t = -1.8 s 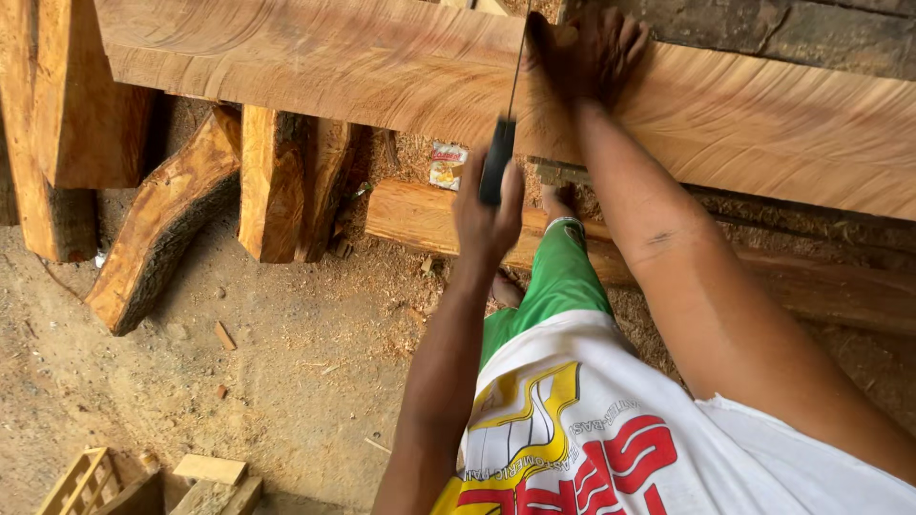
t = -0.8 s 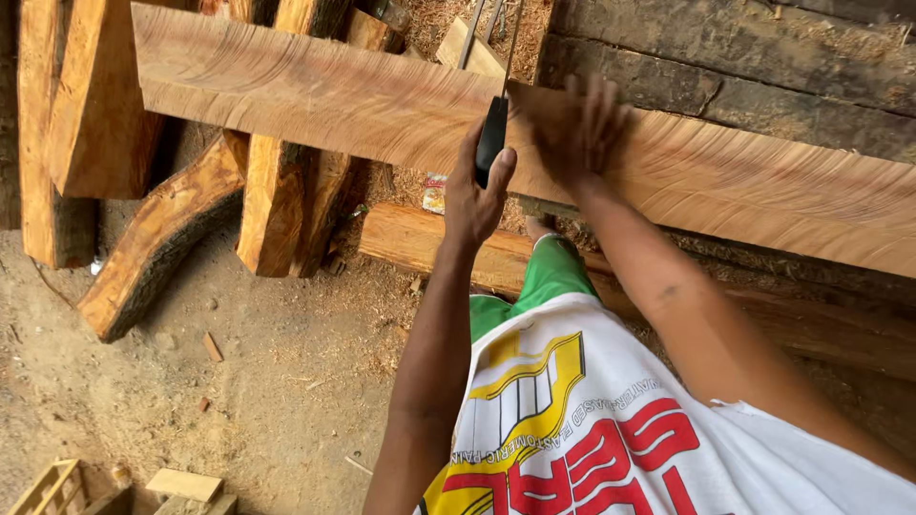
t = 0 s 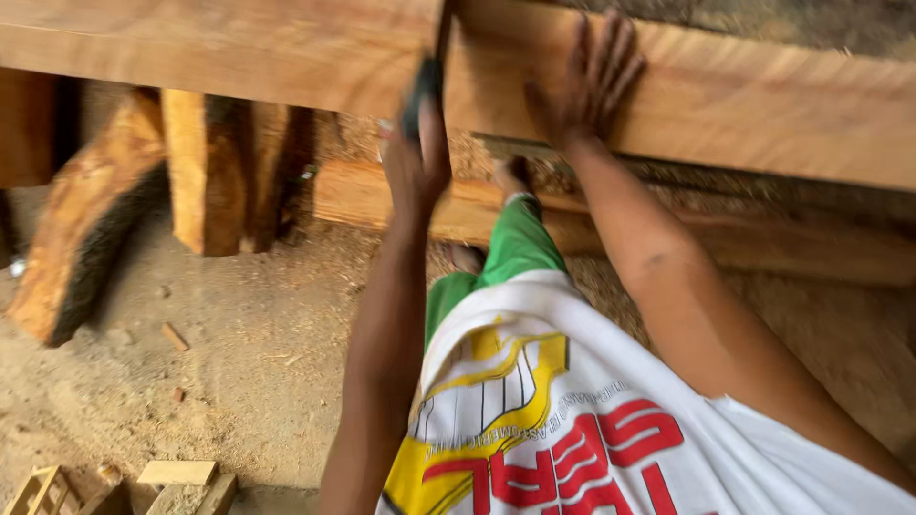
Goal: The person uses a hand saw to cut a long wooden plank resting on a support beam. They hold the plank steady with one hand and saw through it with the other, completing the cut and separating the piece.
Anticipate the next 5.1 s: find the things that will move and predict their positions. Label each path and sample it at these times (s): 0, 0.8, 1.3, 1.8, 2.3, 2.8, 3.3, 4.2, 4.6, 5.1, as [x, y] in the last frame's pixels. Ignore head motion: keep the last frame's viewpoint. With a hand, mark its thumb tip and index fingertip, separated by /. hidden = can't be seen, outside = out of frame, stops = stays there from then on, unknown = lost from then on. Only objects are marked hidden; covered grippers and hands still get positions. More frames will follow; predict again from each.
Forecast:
hand saw with black handle: [434, 64] [441, 79] [424, 213] outside [427, 137] [431, 120] outside outside [422, 191] outside
left hand: [428, 116]/[426, 82] [448, 149]/[418, 110] [420, 359]/[403, 315] [463, 30]/[442, 18] [421, 237]/[415, 208] [434, 200]/[417, 174] outside/[442, 2] outside [410, 389]/[395, 345] outside
right hand: [528, 71]/[592, 8] [516, 56]/outside [519, 52]/outside [517, 53]/outside [514, 56]/outside [513, 48]/outside [518, 60]/outside [519, 55]/outside [516, 58]/outside [519, 59]/outside

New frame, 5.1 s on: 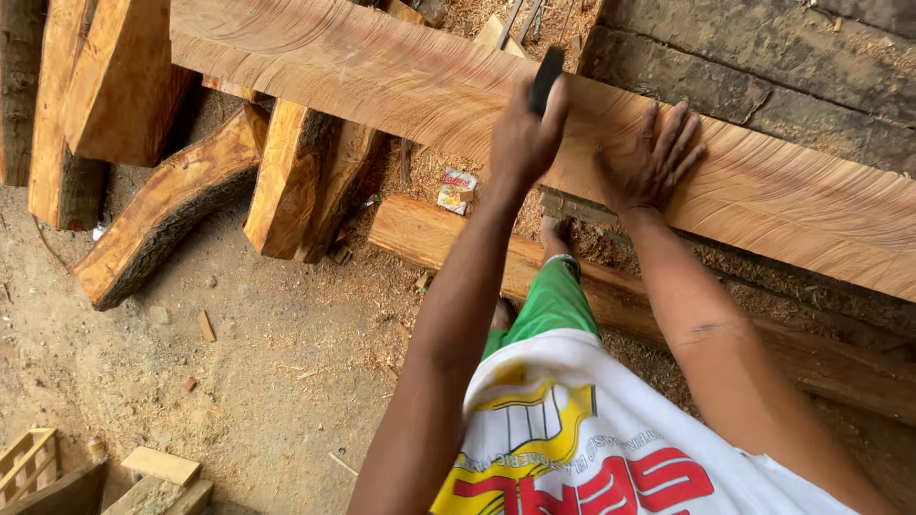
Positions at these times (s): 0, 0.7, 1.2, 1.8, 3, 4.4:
hand saw with black handle: [551, 64] [561, 28] [490, 240] [514, 177] [551, 69] [490, 255]
left hand: [562, 87]/[543, 89] [577, 40]/[553, 65] [441, 397]/[434, 353] [480, 300]/[476, 277] [552, 129]/[537, 112] [448, 413]/[442, 368]

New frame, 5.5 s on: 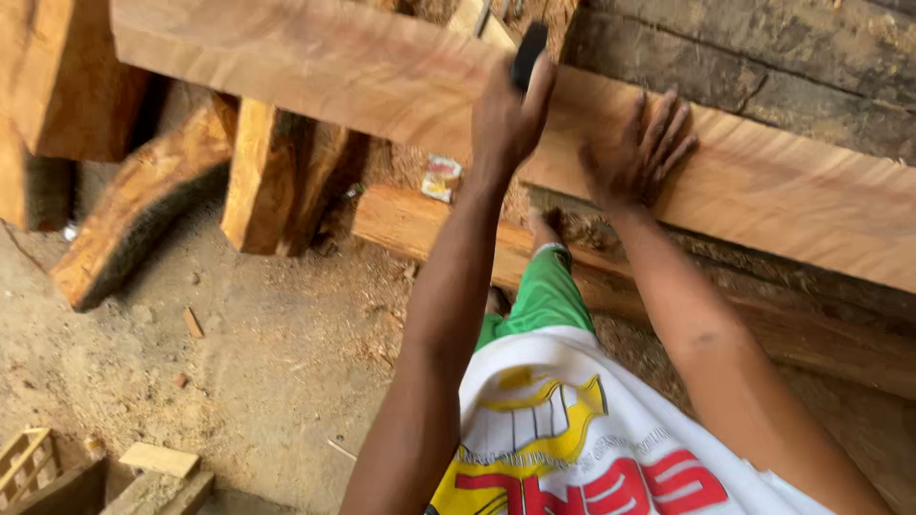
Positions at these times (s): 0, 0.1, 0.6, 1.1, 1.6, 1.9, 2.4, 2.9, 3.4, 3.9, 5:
hand saw with black handle: [534, 40] [534, 37] [482, 210] [492, 176] [542, 28] [495, 173] [543, 37] [471, 250] [535, 47] [505, 123] [513, 108]
left hand: [541, 82]/[524, 77] [545, 66]/[529, 64] [468, 283]/[466, 260] [467, 299]/[457, 271] [549, 56]/[530, 68] [485, 259]/[469, 231] [552, 66]/[531, 67] [434, 411]/[423, 366] [549, 71]/[523, 69] [501, 176]/[493, 153] [518, 159]/[504, 141]

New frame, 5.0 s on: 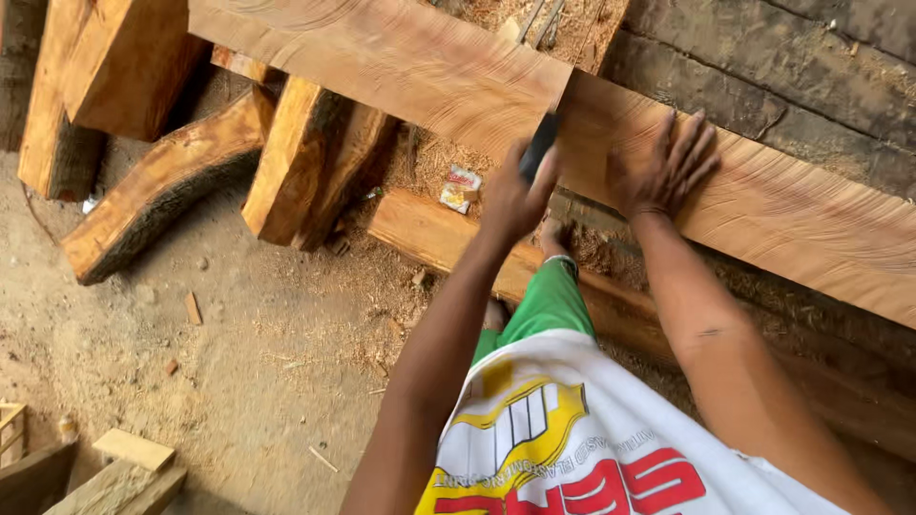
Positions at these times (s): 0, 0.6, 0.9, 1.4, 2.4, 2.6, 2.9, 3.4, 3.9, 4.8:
hand saw with black handle: [551, 117] [564, 92] [510, 225] [588, 47] [553, 113] [509, 209] [548, 77] [521, 145] [595, 12] [571, 48]
left hand: [551, 163]/[537, 149] [560, 141]/[540, 127] [490, 306]/[490, 289] [598, 69]/[571, 74] [563, 141]/[540, 123] [486, 335]/[473, 296] [561, 137]/[537, 116] [517, 240]/[502, 200] [630, 8]/[601, 19] [598, 46]/[570, 69]

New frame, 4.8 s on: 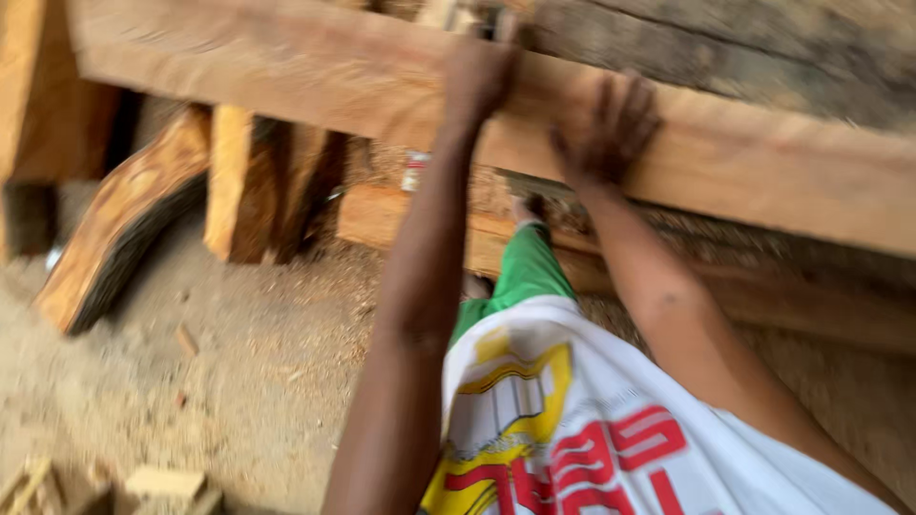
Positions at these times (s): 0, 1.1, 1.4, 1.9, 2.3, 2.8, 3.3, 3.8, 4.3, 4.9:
hand saw with black handle: [490, 21] [463, 163] [454, 162] [466, 178] [484, 83] [454, 206] [490, 57] [465, 171] [466, 164] [496, 39]
left hand: [516, 16]/[495, 43] [424, 259]/[422, 232] [436, 222]/[433, 207] [443, 291]/[436, 275] [479, 134]/[469, 133] [416, 371]/[407, 337] [492, 92]/[475, 96] [440, 284]/[429, 259] [458, 268]/[443, 242] [519, 53]/[494, 58]
right hand: [555, 118]/[609, 77] [532, 138]/[595, 85] [536, 136]/[600, 85] [550, 120]/[604, 71] [552, 125]/[607, 76] [550, 126]/[604, 74] [551, 120]/[606, 69] [551, 123]/[607, 73] [551, 112]/[606, 60] [552, 112]/[612, 62]

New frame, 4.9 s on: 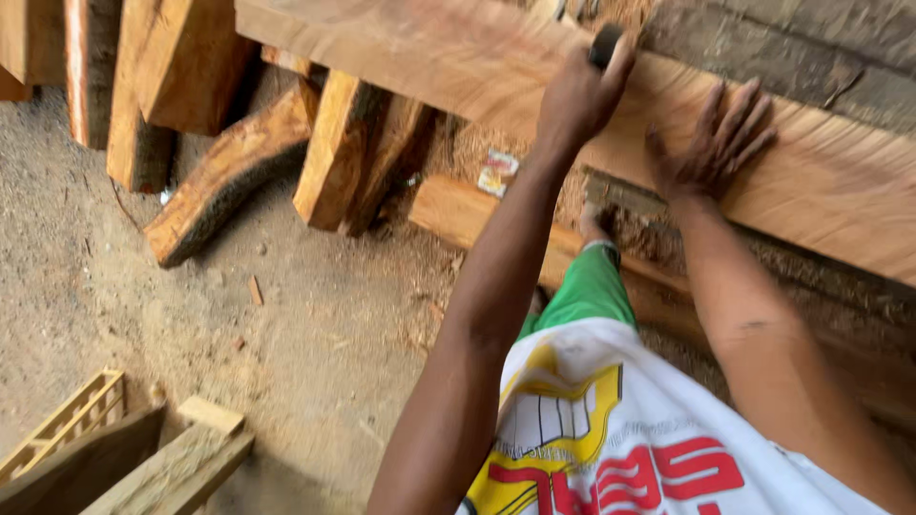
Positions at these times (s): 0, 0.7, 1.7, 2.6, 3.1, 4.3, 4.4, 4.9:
hand saw with black handle: [607, 40] [596, 76] [601, 62] [559, 155] [586, 87] [544, 177] [509, 236] [594, 75]
left hand: [629, 56]/[600, 61] [589, 126]/[570, 117] [598, 115]/[586, 92] [528, 236]/[524, 224] [581, 134]/[566, 130] [481, 310]/[479, 294] [447, 372]/[442, 341] [570, 139]/[554, 138]
right hand: [652, 123]/[728, 78] [656, 122]/[732, 82] [654, 122]/[732, 78] [655, 124]/[730, 80] [656, 123]/[729, 83] [646, 139]/[717, 93] stops

